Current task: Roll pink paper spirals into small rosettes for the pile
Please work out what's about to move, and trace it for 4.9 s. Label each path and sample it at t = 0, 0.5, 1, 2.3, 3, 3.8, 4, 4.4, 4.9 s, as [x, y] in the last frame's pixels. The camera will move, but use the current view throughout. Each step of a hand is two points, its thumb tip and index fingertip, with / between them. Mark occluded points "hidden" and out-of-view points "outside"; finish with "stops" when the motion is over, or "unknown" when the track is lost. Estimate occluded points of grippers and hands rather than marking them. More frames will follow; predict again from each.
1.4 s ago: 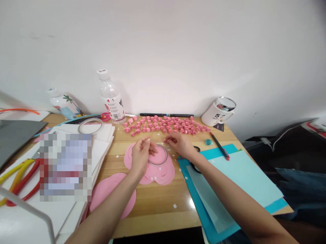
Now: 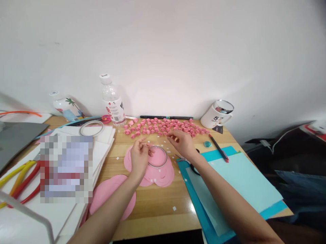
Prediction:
thin tape roll: [157, 156] [161, 151] hidden [136, 151] stops
pink paper spiral: [163, 174] [163, 174] [163, 174] [165, 167] [166, 156] [164, 146] [166, 147] [164, 150] [163, 156]
left hand: [147, 147]/[146, 138] [152, 149]/[157, 141] [150, 144]/[149, 140] [162, 157]/[164, 149] [165, 151]/[162, 143] [162, 149]/[162, 150] [164, 150]/[164, 151] [161, 146]/[153, 137] [161, 147]/[155, 140]
right hand: [168, 137]/[166, 138] [168, 158]/[163, 159] [164, 165]/[163, 156] [167, 155]/[164, 150] [171, 150]/[169, 143] [171, 150]/[168, 140] [171, 152]/[167, 142] [171, 150]/[167, 144] [169, 152]/[167, 146]

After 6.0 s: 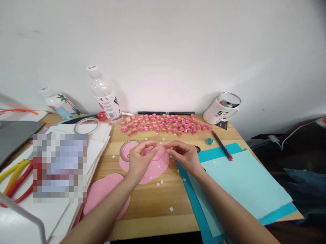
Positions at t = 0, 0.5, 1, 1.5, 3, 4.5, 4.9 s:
left hand: [158, 148]/[157, 144] [165, 155]/[167, 149] [163, 151]/[162, 152] [165, 152]/[163, 153] stops
right hand: [167, 151]/[166, 148] [165, 155]/[165, 155] [168, 154]/[163, 154] [166, 158]/[165, 155] [167, 152]/[167, 151] [168, 154]/[168, 144] [168, 154]/[168, 144]

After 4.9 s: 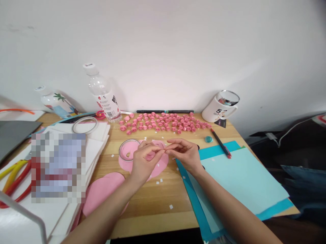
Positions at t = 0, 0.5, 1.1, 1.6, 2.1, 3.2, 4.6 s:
left hand: [164, 151]/[164, 152] [165, 152]/[167, 155] [169, 156]/[167, 168] [171, 165]/[170, 172] [163, 151]/[163, 158] [162, 150]/[166, 153] [162, 149]/[165, 153]
right hand: [167, 153]/[168, 142] [166, 156]/[168, 145] [165, 164]/[165, 147] [162, 175]/[163, 150] [165, 156]/[164, 153] [171, 144]/[169, 139] [169, 147]/[170, 146]

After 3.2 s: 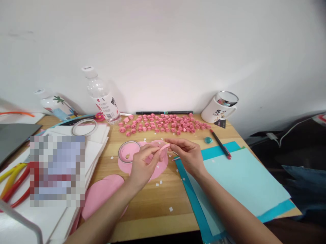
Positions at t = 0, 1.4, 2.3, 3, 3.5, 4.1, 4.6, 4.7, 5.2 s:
right hand: [171, 146]/[169, 141] [169, 149]/[169, 148] [168, 152]/[170, 149] [168, 149]/[167, 146] [169, 151]/[170, 148] [169, 148]/[168, 144] [169, 150]/[172, 147] [169, 151]/[172, 148] [169, 148]/[170, 145]

